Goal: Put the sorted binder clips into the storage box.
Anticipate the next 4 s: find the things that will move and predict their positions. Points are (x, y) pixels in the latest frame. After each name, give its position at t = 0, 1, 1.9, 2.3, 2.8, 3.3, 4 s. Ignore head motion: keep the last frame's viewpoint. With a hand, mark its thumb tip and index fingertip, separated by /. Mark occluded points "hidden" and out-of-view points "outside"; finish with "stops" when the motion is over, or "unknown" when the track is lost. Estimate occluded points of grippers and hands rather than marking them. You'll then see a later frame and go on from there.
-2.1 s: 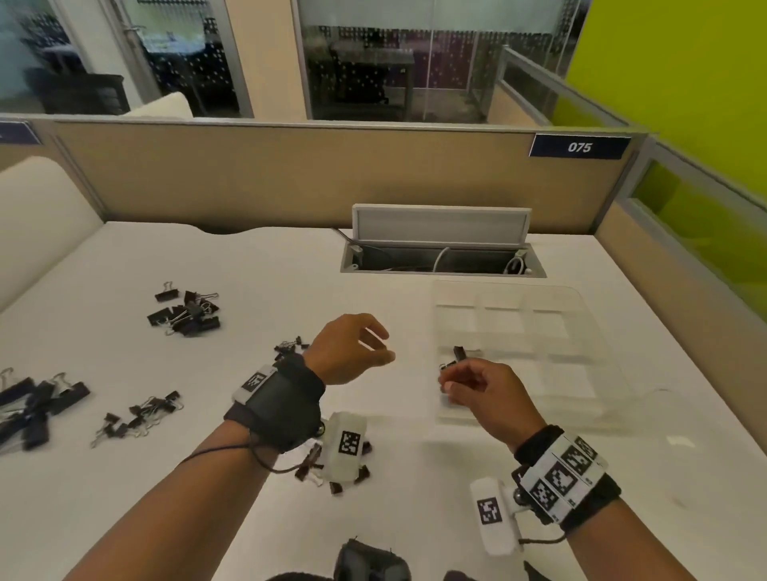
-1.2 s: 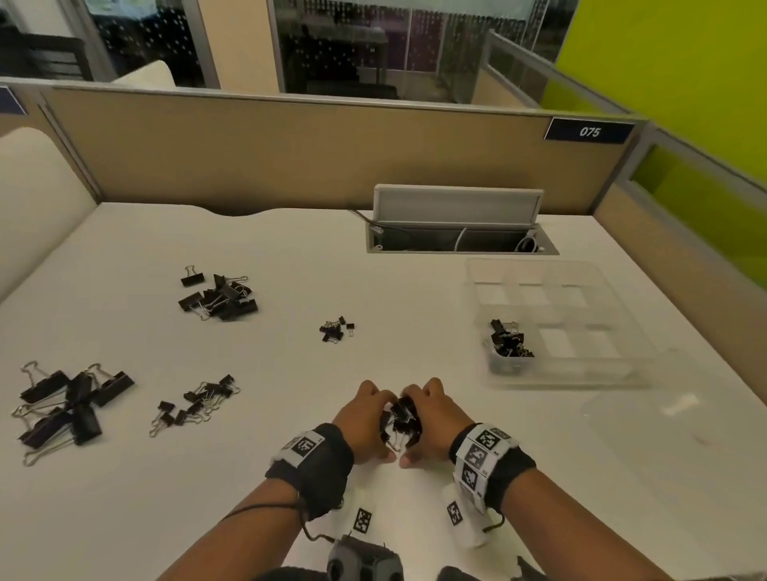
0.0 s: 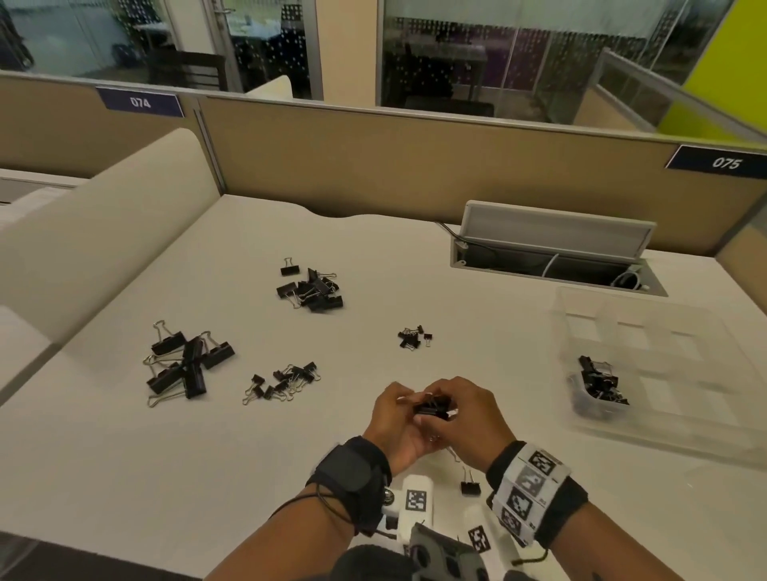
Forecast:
bunch of medium black binder clips: (434, 407) (425, 426) (433, 436) (458, 442) (458, 437) (395, 428) (515, 441)
left hand: (418, 392)/(450, 399) (437, 398)/(437, 420) (444, 450)/(429, 430) (434, 443)/(419, 442) (430, 415)/(426, 435) (413, 406)/(404, 419) (463, 447)/(454, 439)
right hand: (420, 416)/(420, 396) (467, 465)/(474, 444) (465, 429)/(472, 414) (476, 420)/(483, 410) (445, 453)/(467, 436) (464, 445)/(459, 440) (508, 441)/(507, 421)

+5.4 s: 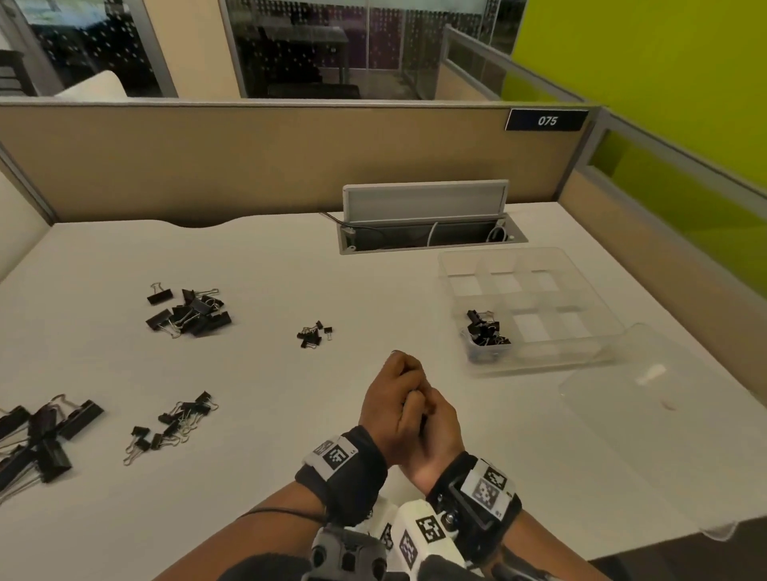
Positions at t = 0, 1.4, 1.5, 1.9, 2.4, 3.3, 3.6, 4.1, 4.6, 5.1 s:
bunch of small black binder clips: (171, 425) (171, 425) (171, 425) (171, 425) (171, 425) (181, 423) (180, 421) (168, 413) (142, 416) (112, 430)
left hand: (417, 392)/(427, 405) (408, 300)/(408, 320) (320, 349)/(324, 370) unknown
right hand: (407, 388)/(393, 383) (549, 285)/(544, 291) (534, 283)/(536, 291) (507, 293)/(517, 322) (323, 326)/(346, 323) (176, 441)/(180, 398) (175, 437)/(181, 405) (174, 417)/(170, 401) (154, 403)/(135, 396) (155, 448)/(169, 422)

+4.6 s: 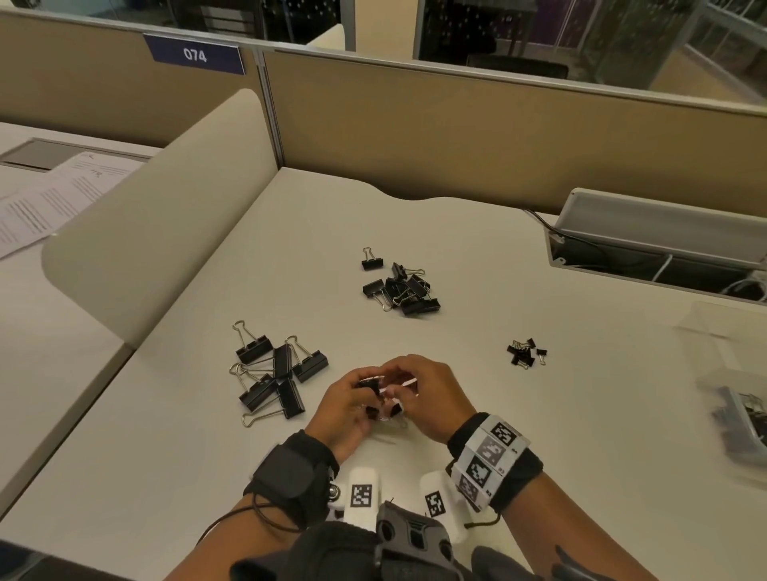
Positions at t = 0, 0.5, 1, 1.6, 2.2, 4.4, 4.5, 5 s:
bunch of small black binder clips: (379, 393) (347, 393) (367, 435) (458, 406) hidden hidden hidden outside
left hand: (382, 402)/(388, 374) (354, 376)/(351, 375) (369, 416)/(358, 435) (374, 425)/(355, 435) (383, 424)/(367, 413) unknown
right hand: (393, 385)/(378, 372) (379, 426)/(387, 402) (405, 407)/(405, 405) (447, 383)/(444, 400) (403, 410)/(410, 401) unknown

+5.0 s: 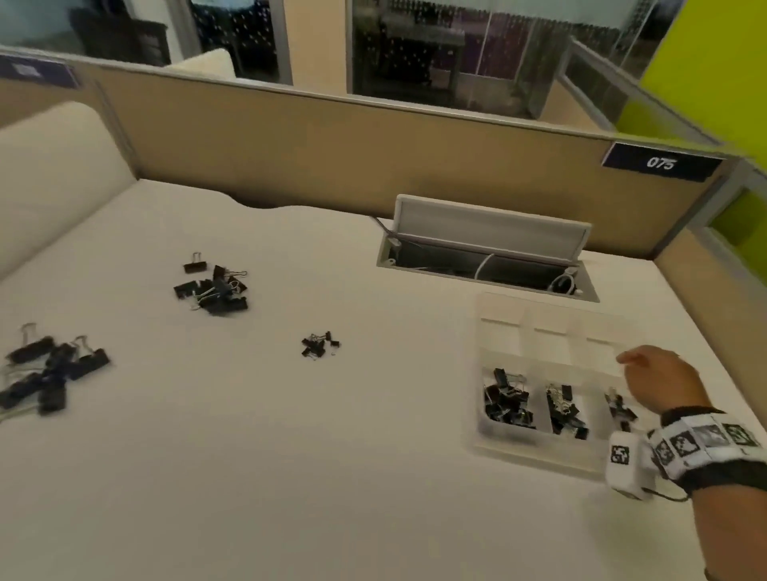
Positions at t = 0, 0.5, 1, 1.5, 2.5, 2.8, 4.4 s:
bunch of extra-large black binder clips: (50, 371) (50, 371) (54, 376) (73, 379) (97, 364) (93, 348) (114, 336)

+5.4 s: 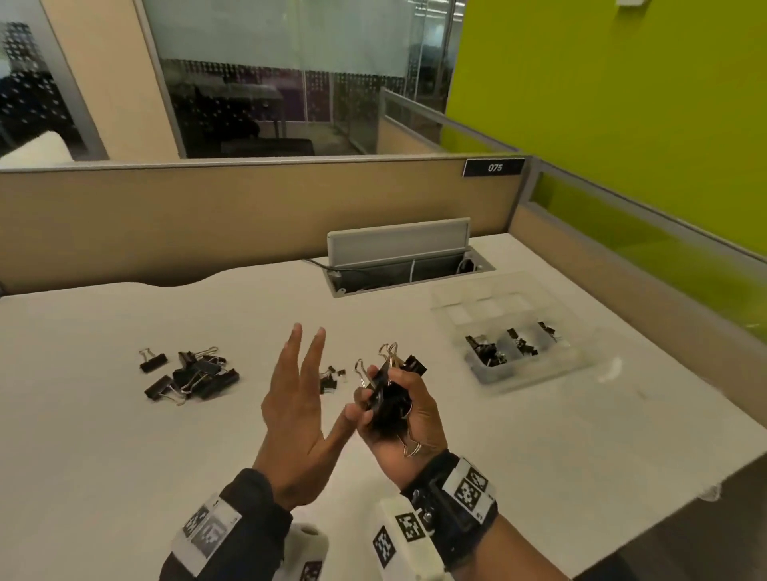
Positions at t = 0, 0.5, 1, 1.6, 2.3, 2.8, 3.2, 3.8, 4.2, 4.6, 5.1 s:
bunch of extra-large black binder clips: (391, 395) hidden hidden hidden hidden hidden (458, 302) stops

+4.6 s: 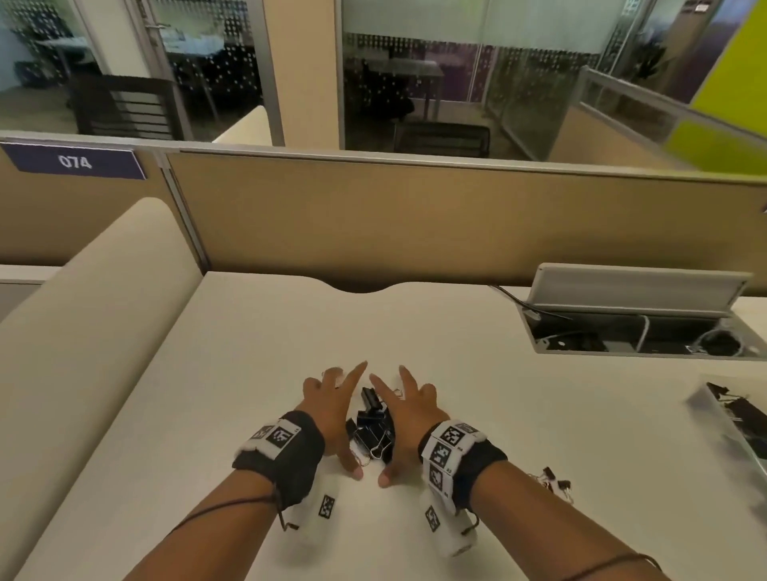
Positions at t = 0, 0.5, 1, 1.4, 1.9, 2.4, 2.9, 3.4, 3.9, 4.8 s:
bunch of large black binder clips: (373, 428) (365, 430) (369, 470) (373, 526) (340, 561) outside outside outside outside outside
left hand: (362, 473)/(362, 364) (357, 451)/(355, 422) (367, 496)/(360, 485) (368, 565)/(382, 495) (330, 512)/(368, 497) (302, 535)/(336, 554) (281, 549)/(310, 574) (316, 544)/(339, 565) (381, 524)/(400, 551) outside
right hand: (382, 482)/(373, 374) (360, 457)/(360, 413) (363, 500)/(362, 473) (362, 552)/(362, 501) outside/(326, 519) (310, 573)/(325, 506) (397, 528)/(426, 525) outside/(431, 556) (508, 570)/(490, 568) outside

